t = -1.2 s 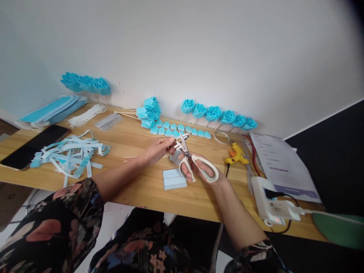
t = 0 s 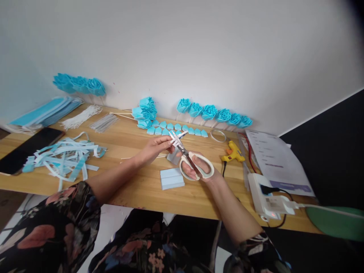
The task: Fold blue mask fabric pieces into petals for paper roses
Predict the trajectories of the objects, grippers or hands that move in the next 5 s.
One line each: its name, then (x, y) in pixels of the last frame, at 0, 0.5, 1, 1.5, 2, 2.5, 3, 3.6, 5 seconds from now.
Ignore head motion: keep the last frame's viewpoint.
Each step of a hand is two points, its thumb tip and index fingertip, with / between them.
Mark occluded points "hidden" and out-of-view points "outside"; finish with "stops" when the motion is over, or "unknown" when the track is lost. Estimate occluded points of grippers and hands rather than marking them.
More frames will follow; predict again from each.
white-handled scissors: (187, 155) (179, 163) (192, 153) (186, 158) (186, 158) (187, 156) (186, 156) (189, 152) (188, 157)
thin roll of white tape: (175, 140) (172, 143) (172, 134) (173, 138) (174, 142) (176, 139) (173, 139) (173, 137) (172, 132)
left hand: (173, 142)/(175, 147) (172, 139)/(173, 145) (167, 130)/(165, 144) (167, 133)/(168, 147) (170, 140)/(169, 152) (170, 139)/(172, 146) (171, 140)/(172, 147) (168, 135)/(168, 142) (166, 131)/(168, 139)
right hand: (193, 156)/(177, 158) (179, 170)/(170, 166) (199, 158)/(181, 154) (192, 161)/(176, 163) (191, 160)/(176, 162) (193, 157)/(177, 160) (189, 158)/(176, 160) (190, 159)/(177, 154) (194, 160)/(177, 160)

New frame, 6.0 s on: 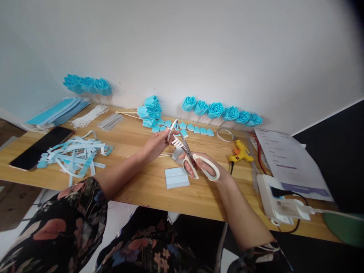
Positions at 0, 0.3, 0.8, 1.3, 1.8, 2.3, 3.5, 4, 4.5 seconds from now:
thin roll of white tape: (173, 131) (177, 138) (181, 146) (181, 146) (181, 145) (181, 144) (177, 131) (179, 137) (179, 138)
left hand: (170, 126)/(178, 135) (175, 135)/(182, 142) (181, 148)/(183, 151) (182, 152)/(186, 152) (177, 148)/(181, 152) (180, 150)/(184, 151) (170, 126)/(172, 140) (174, 133)/(176, 143) (176, 137)/(178, 143)
right hand: (197, 159)/(180, 160) (196, 163)/(178, 164) (199, 162)/(177, 163) (200, 161)/(182, 168) (203, 158)/(181, 159) (204, 156)/(183, 157) (199, 160)/(182, 159) (198, 160)/(181, 161) (198, 158)/(181, 157)

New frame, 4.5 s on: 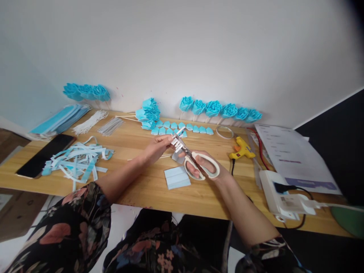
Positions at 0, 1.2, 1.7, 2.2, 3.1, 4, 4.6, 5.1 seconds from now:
white-handled scissors: (190, 155) (187, 154) (229, 133) (278, 165) (214, 161) (207, 170) (206, 174) (212, 157)
thin roll of white tape: (177, 138) (176, 137) (187, 133) (230, 154) (240, 160) stops
left hand: (174, 138)/(176, 144) (173, 137)/(173, 146) (181, 140)/(182, 146) (226, 158)/(227, 153) (212, 179)/(207, 171) (197, 180)/(201, 175) (195, 185)/(199, 179) (204, 169)/(208, 160)
right hand: (196, 157)/(180, 157) (190, 157)/(179, 157) (223, 146)/(224, 125) (284, 177)/(271, 159) (231, 180)/(222, 166) (243, 162)/(227, 157) (225, 151)/(223, 153) (242, 151)/(235, 143)

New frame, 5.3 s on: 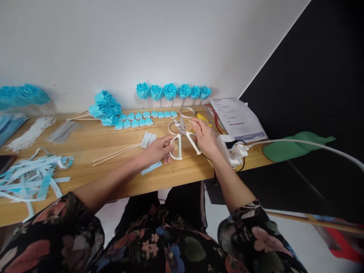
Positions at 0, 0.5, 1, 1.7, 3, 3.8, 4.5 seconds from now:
white-handled scissors: (183, 134) (167, 142) (176, 140) stops
left hand: (175, 147)/(179, 140) (163, 155)/(162, 156) (173, 151)/(173, 151) (167, 143)/(170, 144) (176, 112)/(175, 111) (166, 116)/(167, 113) (176, 113)/(180, 112)
right hand: (194, 122)/(190, 121) (181, 123)/(177, 122) (185, 112)/(183, 114) (181, 122)/(181, 120) (186, 124)/(191, 127) (189, 121)/(190, 121) (189, 121)/(190, 123)

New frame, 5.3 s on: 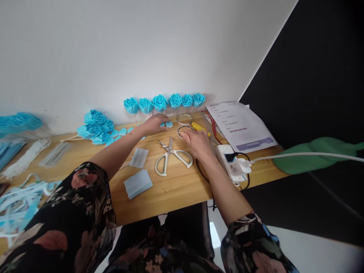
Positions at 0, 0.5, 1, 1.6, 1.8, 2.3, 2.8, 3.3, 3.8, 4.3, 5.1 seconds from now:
left hand: (168, 129)/(171, 122) (168, 127)/(172, 124) (160, 128)/(163, 120) (156, 123)/(161, 118) (155, 130)/(159, 118) (153, 130)/(160, 115) (129, 139)/(134, 131) (118, 158)/(126, 153) (141, 134)/(150, 127) (140, 133)/(148, 127) (126, 151)/(127, 157)
right hand: (181, 133)/(182, 133) (181, 133)/(182, 133) (180, 134)/(181, 133) (180, 134)/(180, 133) (180, 134)/(180, 133) (180, 135)/(180, 134) (178, 136)/(177, 134) (158, 125)/(157, 128) (159, 119)/(159, 118) (160, 118)/(159, 116) (152, 146)/(151, 144)

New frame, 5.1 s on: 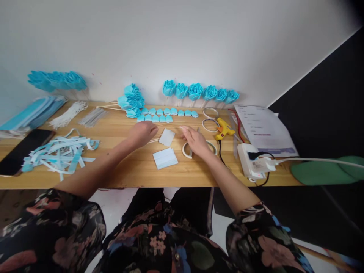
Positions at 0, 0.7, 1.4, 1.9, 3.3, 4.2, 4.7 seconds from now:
small pale mask fabric piece: (167, 137) (163, 121) (179, 120) (180, 130) (162, 116) (166, 117) (166, 118)
pair of wooden skewers: (142, 144) (142, 144) (137, 146) hidden hidden (127, 139) (127, 139)
left hand: (157, 129)/(155, 134) (161, 113)/(157, 117) (129, 149)/(136, 145) (144, 138)/(147, 130) (166, 117)/(166, 123) (166, 119)/(172, 124) (169, 121)/(173, 127)
right hand: (183, 129)/(179, 128) (185, 106)/(167, 117) (195, 109)/(184, 121) (197, 110)/(182, 128) (177, 134)/(169, 124) (185, 123)/(172, 121) (182, 123)/(172, 123)

